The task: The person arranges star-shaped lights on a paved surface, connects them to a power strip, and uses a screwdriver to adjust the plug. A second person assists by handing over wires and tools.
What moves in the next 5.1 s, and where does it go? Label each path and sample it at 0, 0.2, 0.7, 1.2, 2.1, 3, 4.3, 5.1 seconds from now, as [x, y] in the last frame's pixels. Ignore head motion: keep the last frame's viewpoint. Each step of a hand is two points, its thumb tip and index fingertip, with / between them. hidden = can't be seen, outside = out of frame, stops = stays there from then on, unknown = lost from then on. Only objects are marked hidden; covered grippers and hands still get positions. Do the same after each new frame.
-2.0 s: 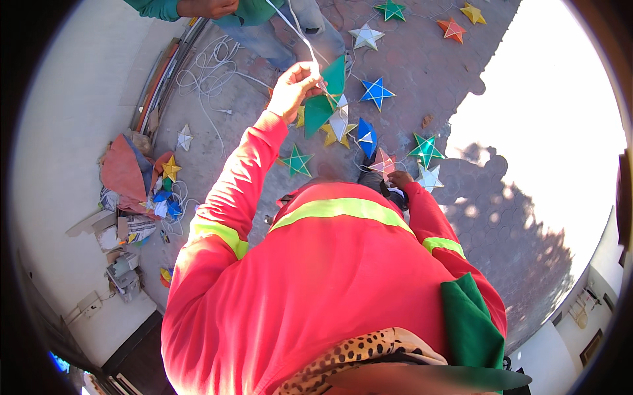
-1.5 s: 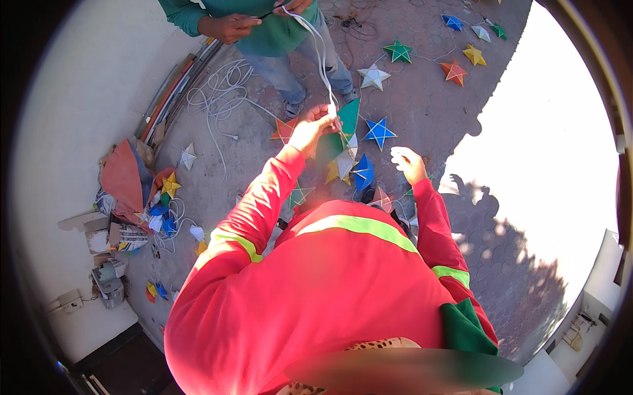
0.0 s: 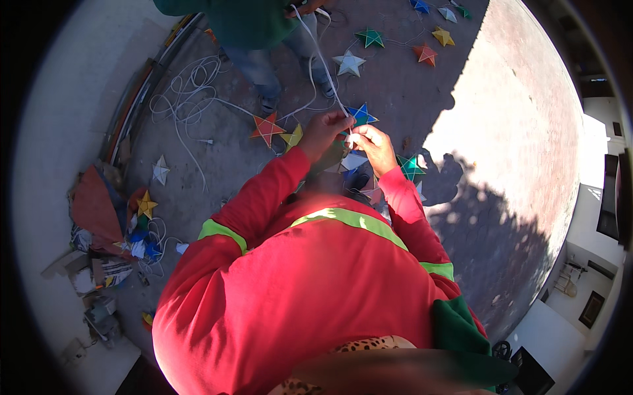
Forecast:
string of colored star lanterns on a white cord: [346, 140] [343, 140] [335, 135] [326, 145] [337, 148] [339, 154] [336, 159] [347, 165]
left hand: [350, 120]/[354, 122] [349, 118]/[352, 121] [329, 100]/[335, 100] [334, 116]/[338, 113] [340, 111]/[341, 109] [337, 133]/[329, 110] [223, 87]/[225, 88] [290, 188]/[285, 180]
right hand: [355, 137]/[352, 136] [354, 136]/[350, 134] [347, 136]/[344, 134] [347, 134]/[343, 138] [346, 125]/[345, 130] [352, 128]/[351, 131] [367, 141]/[362, 142] [369, 146]/[364, 147]

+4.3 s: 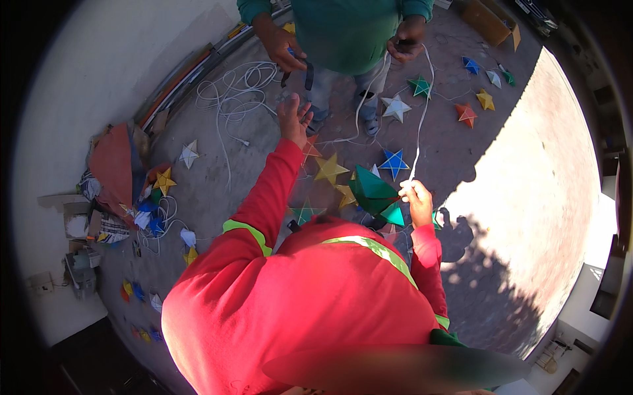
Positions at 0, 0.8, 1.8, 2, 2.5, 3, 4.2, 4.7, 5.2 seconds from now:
string of colored star lanterns on a white cord: [376, 195] [382, 199] [379, 189] [380, 188] [384, 187] [382, 186] [406, 189] [327, 182] [324, 184]
left hand: [293, 96]/[291, 98] [319, 210]/[315, 201] [310, 206]/[305, 204] [309, 206]/[303, 203] [311, 203]/[306, 201] [311, 202]/[306, 199] [352, 197]/[363, 189] outside outside
right hand: [408, 186]/[403, 186] [409, 190]/[403, 190] [408, 177]/[402, 177] [406, 175]/[402, 175] [409, 174]/[404, 175] [409, 172]/[406, 172] [412, 165]/[407, 164] [391, 143]/[389, 142] [396, 131]/[394, 129]

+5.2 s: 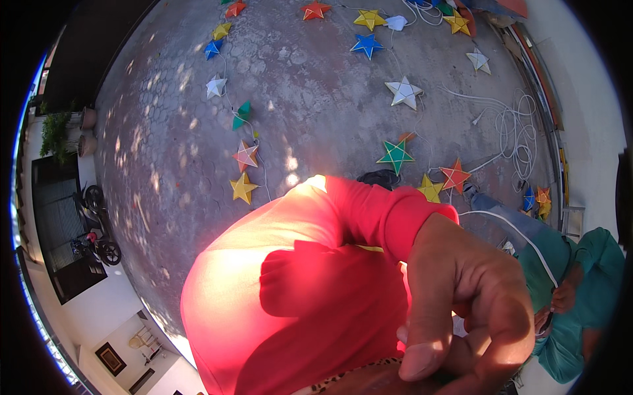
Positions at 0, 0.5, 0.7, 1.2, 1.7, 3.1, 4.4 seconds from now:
string of colored star lanterns on a white cord: [429, 190] [436, 256] [434, 247] [453, 241] [463, 231] [193, 77] [182, 41]
left hand: [385, 371]/outside [417, 199]/[416, 196] [333, 170]/[328, 169] [310, 186]/[307, 185] [247, 170]/[246, 173] [219, 81]/[221, 84] [215, 43]/[216, 45]
right hand: [472, 289]/[471, 286] [471, 279]/[468, 277] [464, 272]/[463, 269] [475, 268]/[476, 266] [417, 218]/[421, 215] [217, 11]/[218, 13] [226, 18]/[229, 19]

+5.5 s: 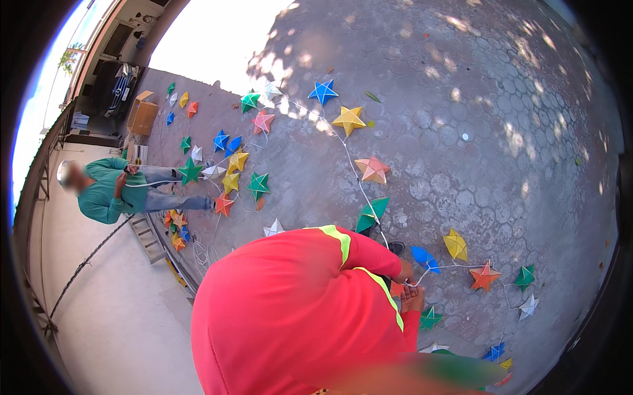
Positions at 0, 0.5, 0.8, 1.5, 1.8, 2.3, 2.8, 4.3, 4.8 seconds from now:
string of colored star lanterns on a white cord: [410, 269] [418, 259] [421, 260] [392, 252] [372, 211] [239, 124] [238, 162] stops
left hand: [401, 283]/[405, 284] [391, 277]/[406, 269] [350, 257]/[353, 248] [309, 236]/[313, 226] [249, 205]/[250, 203] [250, 228]/[252, 230] [175, 173]/[177, 167] unknown
right hand: [423, 287]/[416, 283] [428, 279]/[425, 278] [426, 275]/[422, 274] [397, 257]/[400, 253] [372, 219]/[373, 216] [326, 136]/[330, 136] [256, 93]/[258, 93] [222, 136]/[225, 136] [232, 137]/[234, 137]

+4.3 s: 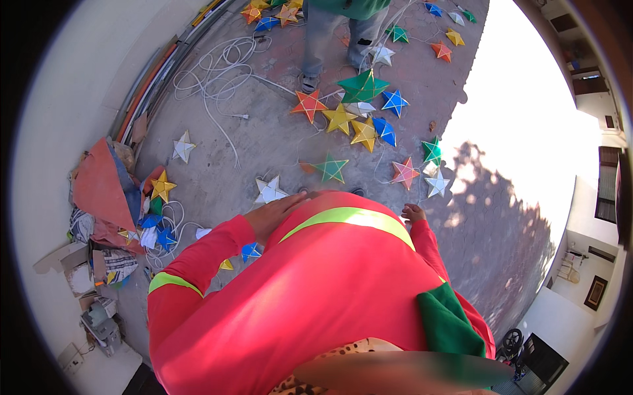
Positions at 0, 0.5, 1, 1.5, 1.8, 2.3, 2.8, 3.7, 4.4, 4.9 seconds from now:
string of colored star lanterns on a white cord: [364, 132] [364, 132] [364, 132] [364, 132] [364, 132] [364, 132] [364, 132] [364, 132] [332, 76] [327, 86]
right hand: [405, 207]/[404, 204] [399, 222]/[398, 219] [389, 221]/[389, 218] [386, 214]/[386, 211] [387, 214]/[386, 211] [389, 213]/[388, 210] [392, 213]/[391, 211] [387, 130]/[385, 124] [362, 37]/[372, 25] [352, 38]/[350, 37]

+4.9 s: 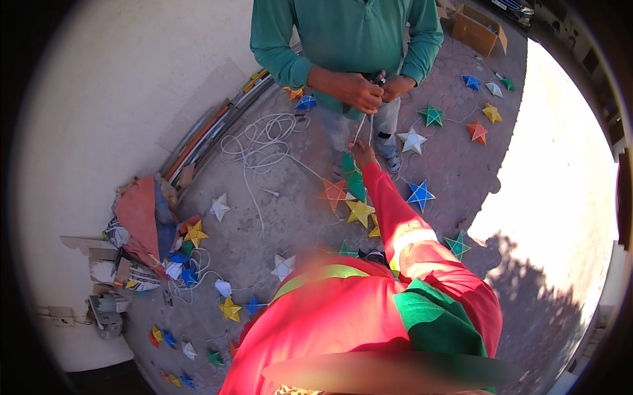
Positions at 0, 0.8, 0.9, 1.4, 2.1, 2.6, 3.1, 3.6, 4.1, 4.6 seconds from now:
string of colored star lanterns on a white cord: [353, 176] [367, 214] [369, 217] [374, 205] [366, 203] [373, 202] [376, 209] [372, 209] [369, 204] [369, 204]
left hand: [272, 303]/[269, 296] [293, 299]/[292, 295] [298, 301]/[297, 297] [308, 300]/[307, 297] [303, 297]/[302, 295] [306, 296]/[305, 294] stops
right hand: [351, 144]/[351, 142] [371, 170]/[368, 167] [374, 171]/[370, 169] [377, 165]/[373, 164] [373, 168]/[371, 166] [382, 162]/[377, 165] stops

